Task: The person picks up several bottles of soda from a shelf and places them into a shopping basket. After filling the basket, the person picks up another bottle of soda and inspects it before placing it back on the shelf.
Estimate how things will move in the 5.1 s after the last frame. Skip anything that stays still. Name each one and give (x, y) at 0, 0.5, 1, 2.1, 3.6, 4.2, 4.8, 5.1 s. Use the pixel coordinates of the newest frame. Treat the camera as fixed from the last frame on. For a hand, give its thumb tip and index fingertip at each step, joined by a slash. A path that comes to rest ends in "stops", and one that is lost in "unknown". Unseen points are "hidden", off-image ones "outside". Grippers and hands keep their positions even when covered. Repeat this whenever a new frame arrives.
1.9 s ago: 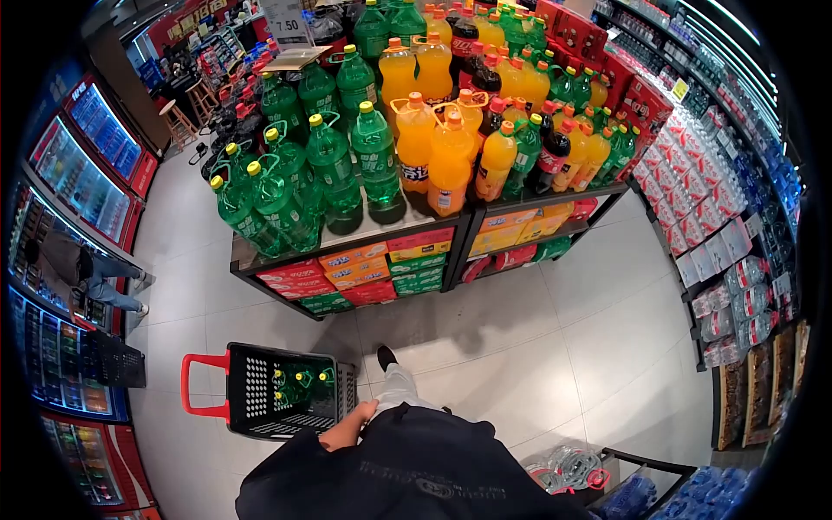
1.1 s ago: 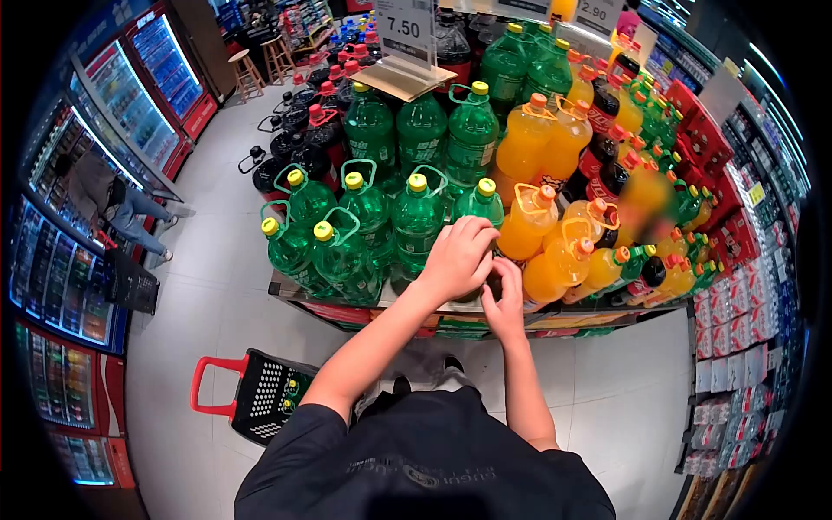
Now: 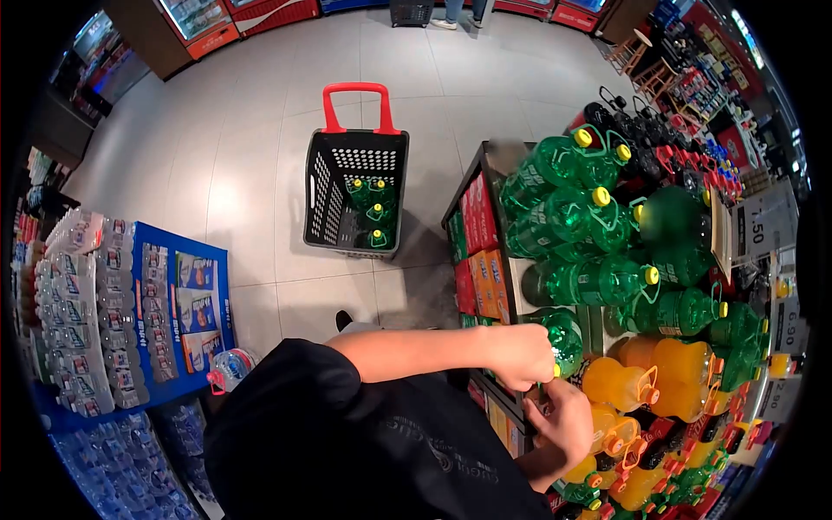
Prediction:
large green Sprite bottle with yellow cap: (556, 341) (382, 326) (313, 287) (345, 205) (357, 213) stops
left hand: (524, 380)/(526, 372) (347, 367)/(345, 359) (301, 300)/(296, 298) (327, 216)/(327, 213) (344, 209)/(346, 209) (285, 254)/(284, 261) (255, 233)/(250, 235) (269, 263)/(266, 261)
right hand: (529, 405)/(545, 396) (354, 376)/(355, 364) (302, 295)/(304, 289) (331, 207)/(336, 204) (356, 217)/(359, 215) (373, 248)/(377, 251) (320, 287)/(327, 289) (318, 326)/(326, 325)

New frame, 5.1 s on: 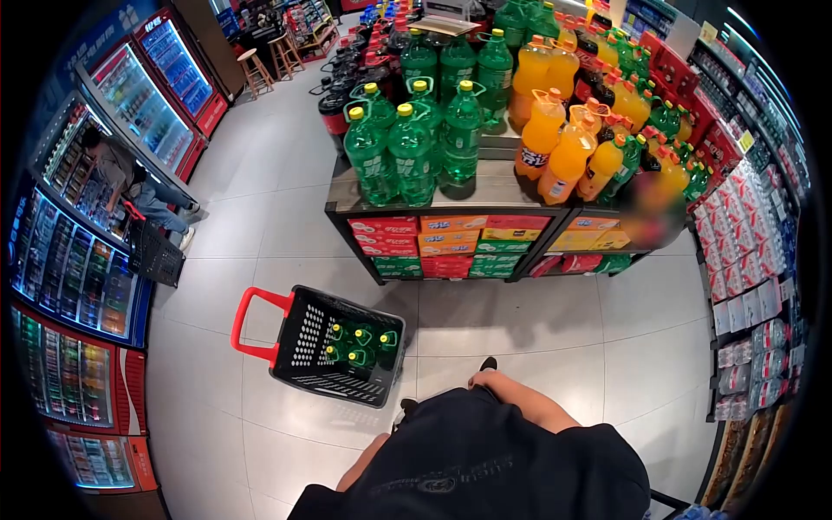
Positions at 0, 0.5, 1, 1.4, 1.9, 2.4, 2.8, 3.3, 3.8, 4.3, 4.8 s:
large green Sprite bottle with yellow cap: (412, 156) (412, 156) (405, 163) (412, 168) (424, 161) (431, 172) (454, 208) (473, 312) (445, 371) (387, 375) (356, 361)
left hand: (399, 442)/(395, 446) (490, 308)/(490, 308) (419, 131)/(399, 117) (421, 121)/(405, 110) (425, 128)/(410, 103) (456, 155)/(451, 145) (501, 198)/(492, 198) (512, 303)/(505, 301) (463, 368)/(459, 366) (394, 372)/(390, 380) (371, 361)/(363, 366)
right hand: (470, 393)/(469, 387) (562, 373)/(562, 378) (545, 364)/(545, 370) (493, 203)/(492, 199) (433, 134)/(424, 119) (464, 146)/(468, 135) (499, 188)/(490, 178) (506, 302)/(498, 299) (469, 367)/(464, 360) (388, 375)/(383, 366) (361, 363)/(359, 356)

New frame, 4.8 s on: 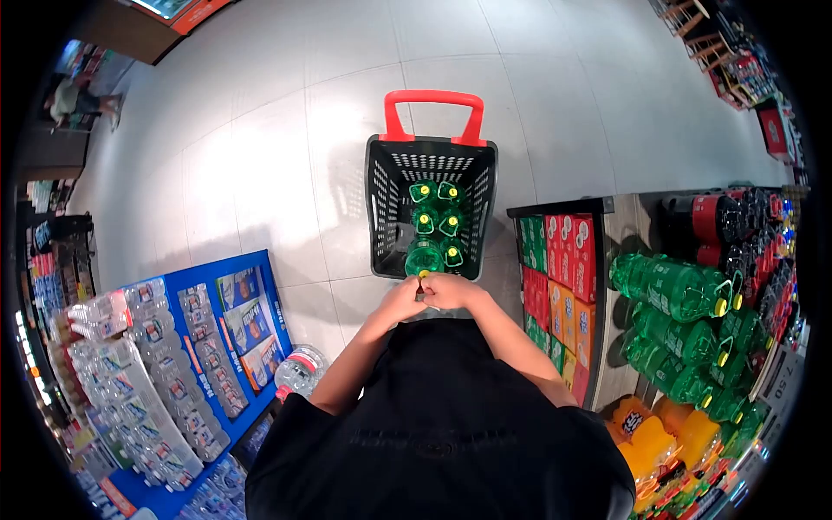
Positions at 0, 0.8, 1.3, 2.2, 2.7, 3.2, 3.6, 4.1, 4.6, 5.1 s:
left hand: (430, 302)/(421, 288) (420, 269)/(423, 261) (419, 258)/(422, 251) (324, 338)/(321, 343) (357, 240)/(361, 239) (380, 337)/(374, 334) (472, 336)/(467, 332) (527, 355)/(523, 352) (586, 342)/(586, 341) (647, 389)/(670, 370)
right hand: (426, 302)/(434, 295) (422, 271)/(424, 269) (425, 265)/(424, 261) (429, 298)/(435, 296) (430, 310)/(433, 307) (481, 377)/(480, 375) (470, 430)/(464, 431) (543, 414)/(546, 409) (659, 384)/(680, 385) (643, 393)/(654, 402)

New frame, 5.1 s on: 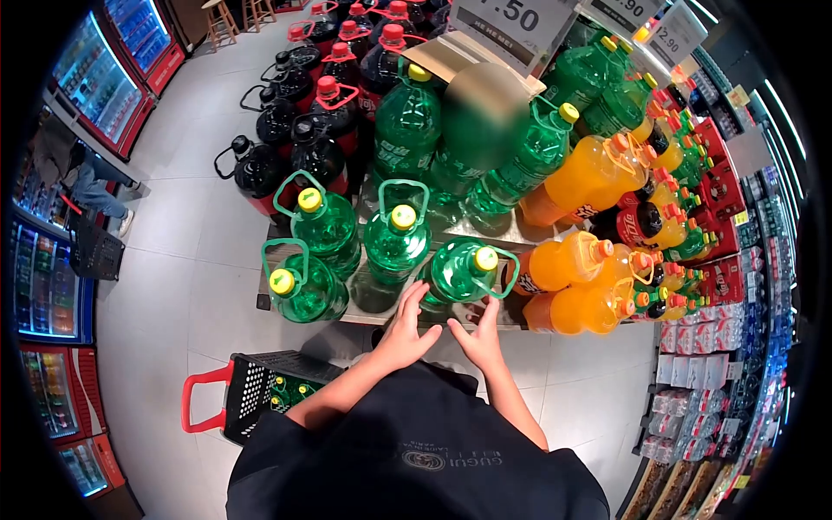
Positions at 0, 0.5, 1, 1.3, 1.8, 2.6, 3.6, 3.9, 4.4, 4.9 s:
large green Sprite bottle with yellow cap: (460, 270) (463, 264) (465, 292) (471, 334) (451, 436) outside (316, 467) (310, 458) (268, 465) (250, 438)
left hand: (437, 329)/(424, 286) (463, 332)/(469, 297) (495, 336)/(491, 328) (502, 378)/(498, 379) (481, 459)/(473, 458) (413, 517)/(410, 517) (339, 479)/(335, 474) (331, 472)/(328, 468) (283, 478)/(283, 478) (260, 445)/(263, 444)
right hand: (452, 320)/(486, 287) (506, 296)/(511, 279) (511, 325)/(511, 316) (520, 375)/(519, 366) (473, 481)/(473, 474) outside (331, 484)/(330, 479) (321, 477)/(320, 471) (276, 479)/(277, 474) (255, 445)/(255, 444)

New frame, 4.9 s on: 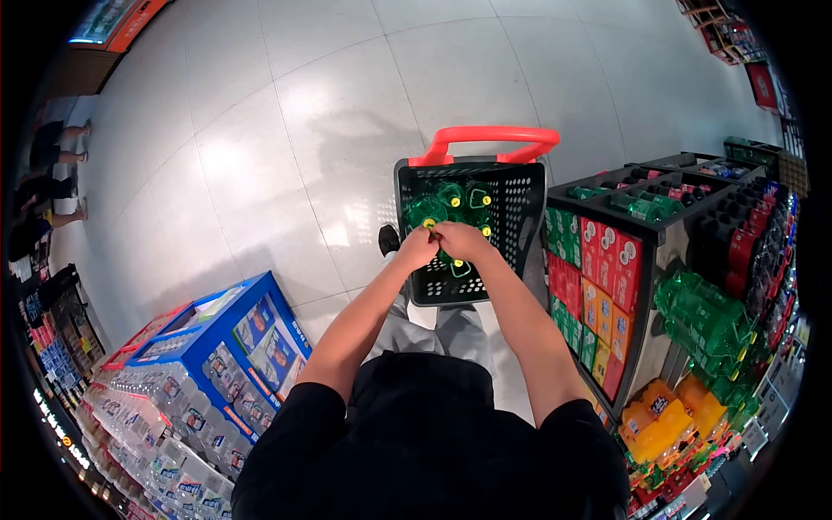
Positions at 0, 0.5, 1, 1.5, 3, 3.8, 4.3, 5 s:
left hand: (437, 239)/(432, 239) (434, 225)/(429, 228) (433, 200)/(427, 204) (434, 199)/(432, 207) (439, 212)/(428, 210) (437, 204)/(431, 203) (444, 215)/(432, 211) (406, 329)/(405, 331)
right hand: (442, 239)/(438, 236) (443, 242)/(439, 223) (474, 281)/(472, 272) (467, 288)/(465, 280) (475, 305)/(473, 297) (442, 226)/(449, 204) (445, 239)/(450, 224) (509, 326)/(506, 323)

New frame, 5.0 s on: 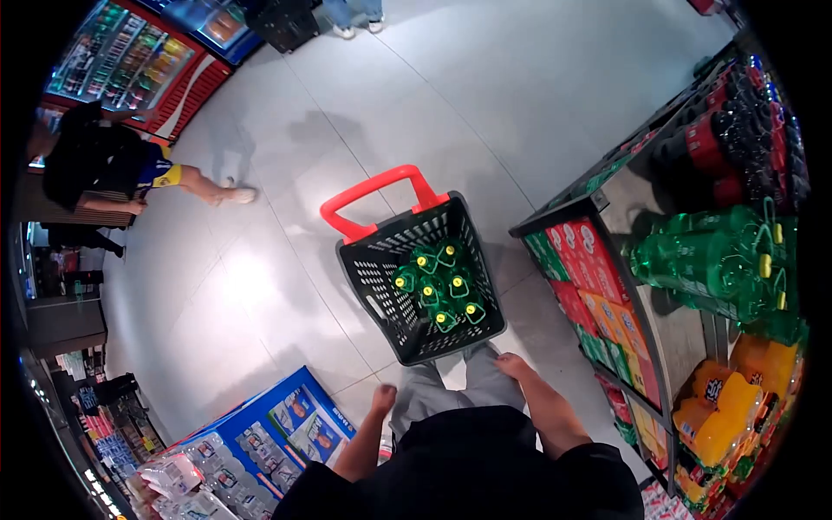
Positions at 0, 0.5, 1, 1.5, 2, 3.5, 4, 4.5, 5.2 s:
large green Sprite bottle with yellow cap: (695, 260) (695, 260) (695, 260) (695, 260) (695, 260) (712, 355) (663, 442) (591, 462) (469, 497)
left hand: (393, 386)/(396, 389) (391, 404)/(391, 407) (376, 425)/(371, 424) (449, 421)/(440, 419) (605, 424)/(604, 420) (724, 380)/(752, 359) (676, 445)/(686, 428) (593, 485)/(587, 479) (501, 518)/(497, 506)
right hand: (496, 364)/(495, 362) (490, 384)/(491, 380) (497, 429)/(504, 422) (544, 438)/(543, 434) (560, 454)/(556, 455) (723, 406)/(734, 402) (688, 472)/(698, 465) (596, 500)/(598, 491) outside

